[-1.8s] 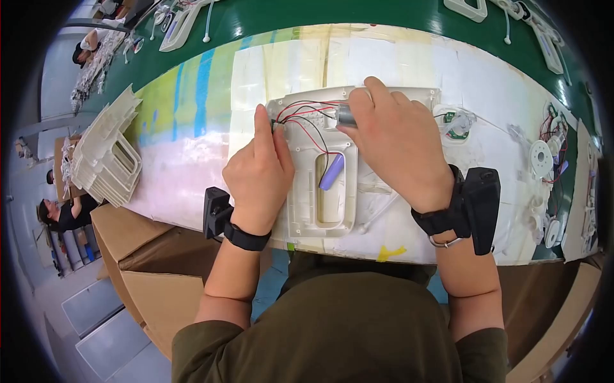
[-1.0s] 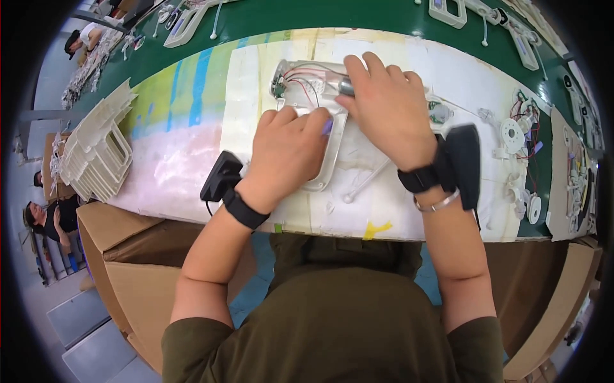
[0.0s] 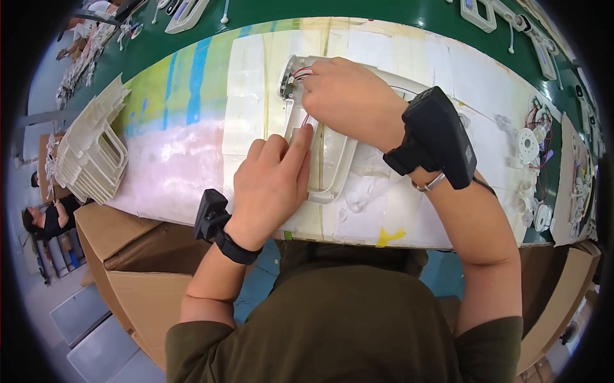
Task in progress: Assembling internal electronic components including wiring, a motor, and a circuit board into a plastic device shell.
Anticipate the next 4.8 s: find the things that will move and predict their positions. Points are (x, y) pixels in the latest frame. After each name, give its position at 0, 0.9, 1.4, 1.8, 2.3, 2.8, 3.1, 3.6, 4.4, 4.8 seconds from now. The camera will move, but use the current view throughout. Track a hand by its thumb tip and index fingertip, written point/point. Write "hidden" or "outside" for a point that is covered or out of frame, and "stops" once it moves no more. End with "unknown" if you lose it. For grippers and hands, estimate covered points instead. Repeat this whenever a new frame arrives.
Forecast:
white plastic gun-shaped shell (first): (334, 129) (328, 128) (362, 116) (362, 116) (362, 116) (362, 116) (362, 116) (358, 118) (366, 125) (369, 134)
wired motor, battery and circuit board set (first): (336, 93) (345, 95) (374, 97) (381, 96) (406, 96) (394, 94) (385, 90) (372, 94) (368, 100) (373, 104)
left hand: (299, 156)/(305, 133) (285, 90)/(278, 63) (266, 97)/(255, 67) (433, 128)/(437, 115) (438, 111)/(437, 103) (426, 116)/(431, 111) (426, 113)/(431, 100) (343, 120)/(346, 65) (351, 136)/(350, 78) (382, 128)/(395, 103)
right hand: (328, 105)/(328, 108) (321, 133)/(328, 97) (397, 139)/(400, 109) (444, 137)/(457, 104) (464, 124)/(472, 100) (460, 118)/(470, 100) (456, 109)/(462, 92) (457, 102)/(460, 111) (444, 109)/(457, 116) (426, 141)/(429, 125)

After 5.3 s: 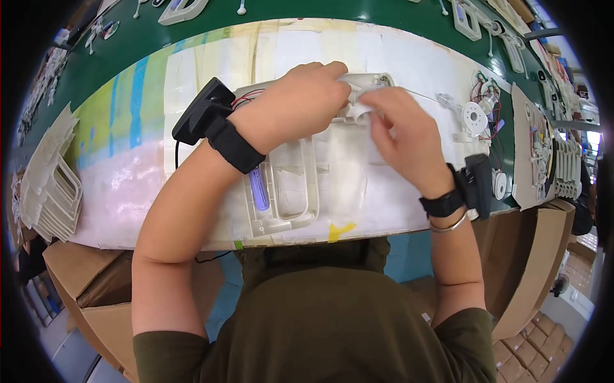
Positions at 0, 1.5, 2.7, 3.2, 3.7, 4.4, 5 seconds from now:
wired motor, battery and circuit board set (first): (302, 99) (300, 103) (310, 107) (308, 105) (305, 107) (287, 93) (279, 97)
left hand: (334, 106)/(330, 100) (347, 112)/(351, 92) (356, 129)/(354, 94) (353, 133)/(353, 96) (347, 143)/(347, 88) (266, 119)/(265, 87) (269, 119)/(266, 114)
right hand: (373, 115)/(360, 98) (380, 100)/(397, 102) (381, 92)/(391, 101) (382, 90)/(395, 101) (376, 106)/(395, 101) (329, 103)/(320, 81) (325, 97)/(323, 77)

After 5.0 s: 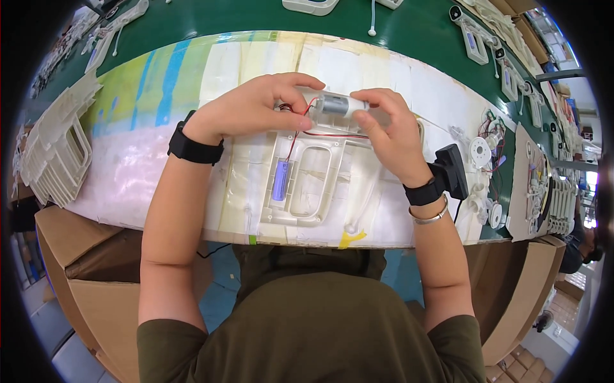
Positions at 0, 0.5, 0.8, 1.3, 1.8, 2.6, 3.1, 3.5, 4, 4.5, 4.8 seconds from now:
white plastic gun-shaped shell (first): (326, 144) (326, 144) (336, 133) (309, 100) (260, 31) (425, 13) stops
wired motor, battery and circuit board set (first): (338, 105) (342, 117) (346, 109) (308, 81) (258, 25) outside stops
white gun-shaped shell with fitted electronics: (312, 5) (312, 5) (312, 5) (312, 5) (383, 0) (461, 24) stops
white plastic gun-shaped shell (second): hidden hidden hidden hidden hidden (71, 117) (71, 117) (67, 131) (266, 100) (256, 109) (256, 109)
wired motor, battery and circuit board set (second): outside outside outside outside outside outside outside (422, 40) (400, 144) (389, 120) (370, 103)
left hand: (305, 124)/(302, 119) (322, 127)/(333, 87) (332, 127)/(343, 89) (277, 182)/(248, 122) (220, 112)/(190, 61) (302, 36)/(294, 24) (129, 73)/(117, 45) (86, 101)/(84, 87) (331, 102)/(350, 49) (440, 62)/(426, 53) (425, 33)/(414, 14)
right hand: (357, 114)/(357, 96) (358, 145)/(365, 137) (360, 135)/(364, 132) (374, 53)/(376, 36) (378, 36)/(382, 29) (402, 23)/(401, 19) outside unknown

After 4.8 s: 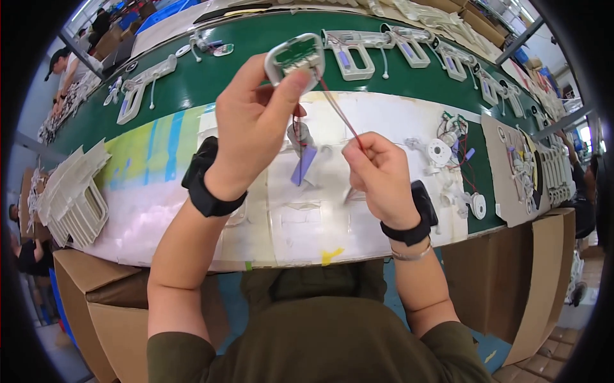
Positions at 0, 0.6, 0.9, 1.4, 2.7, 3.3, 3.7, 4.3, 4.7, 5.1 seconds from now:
white plastic gun-shaped shell (second): (240, 158) (240, 158) (240, 158) (240, 158) (275, 182) (275, 185) (280, 182) (281, 186) stops
wired motor, battery and circuit board set (second): (302, 139) (289, 167) (300, 194) (238, 133) (293, 159) (293, 160) (296, 155) (279, 157) stops
left hand: (308, 79)/(305, 66) (249, 63)/(275, 68) (162, 161)/(168, 113) (188, 145)/(175, 124) (246, 159)/(240, 138) (243, 171)/(238, 144) (274, 200)/(273, 183) (257, 204)/(253, 197) (260, 204)/(256, 197) (256, 202)/(251, 200)
right hand: (335, 155)/(336, 151) (304, 156)/(317, 103) (282, 226)/(277, 190) (239, 143)/(241, 128) (299, 172)/(299, 151) (300, 172)/(298, 149) (299, 167)/(296, 142) (274, 169)/(269, 169) (276, 171)/(270, 172) (278, 173)/(272, 174)

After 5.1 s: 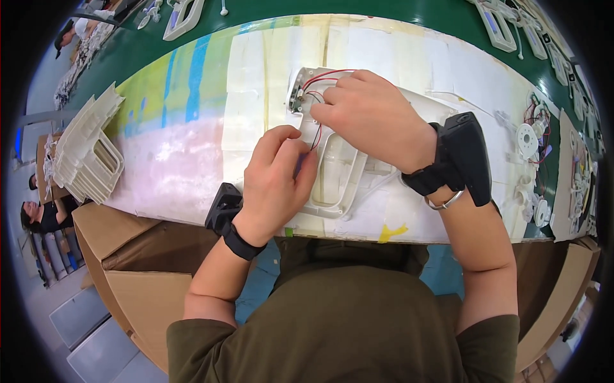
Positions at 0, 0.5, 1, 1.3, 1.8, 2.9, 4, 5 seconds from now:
wired motor, battery and circuit board set (second): (347, 99) (346, 101) (344, 100) (347, 103) (365, 112) (340, 101) (342, 106) (346, 110)
left hand: (309, 152)/(303, 150) (312, 154)/(305, 150) (307, 165)/(319, 135) (303, 166)/(315, 135) (407, 126)/(421, 104) (360, 117)/(367, 64) (331, 143)/(329, 87) (395, 124)/(399, 115)
right hand: (342, 117)/(333, 116) (322, 130)/(324, 129) (334, 114)/(331, 116) (350, 107)/(343, 98) (429, 137)/(441, 110) (429, 99)/(449, 101) (421, 97)/(440, 108) (436, 114)/(427, 102)

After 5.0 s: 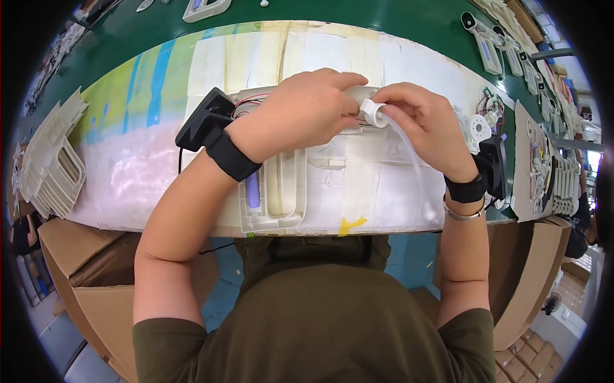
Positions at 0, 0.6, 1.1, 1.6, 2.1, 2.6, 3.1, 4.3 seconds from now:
white plastic gun-shaped shell (second): (296, 139) (295, 138) (293, 138) (293, 138) (293, 138) (301, 132) (394, 91) hidden
wired motor, battery and circuit board set (second): (299, 110) (299, 107) (294, 107) (291, 105) (297, 108) (310, 103) (391, 61) hidden
left hand: (346, 121)/(351, 112) (330, 103)/(337, 97) (265, 127)/(277, 95) (261, 135)/(257, 129) (289, 126)/(294, 79) (301, 122)/(298, 84) (231, 115)/(222, 78) (245, 129)/(231, 96)
right hand: (386, 109)/(377, 98) (352, 141)/(345, 121) (317, 110)/(305, 91) (320, 106)/(312, 88) (317, 117)/(321, 103) (326, 138)/(325, 120) (421, 84)/(419, 76) (423, 0)/outside

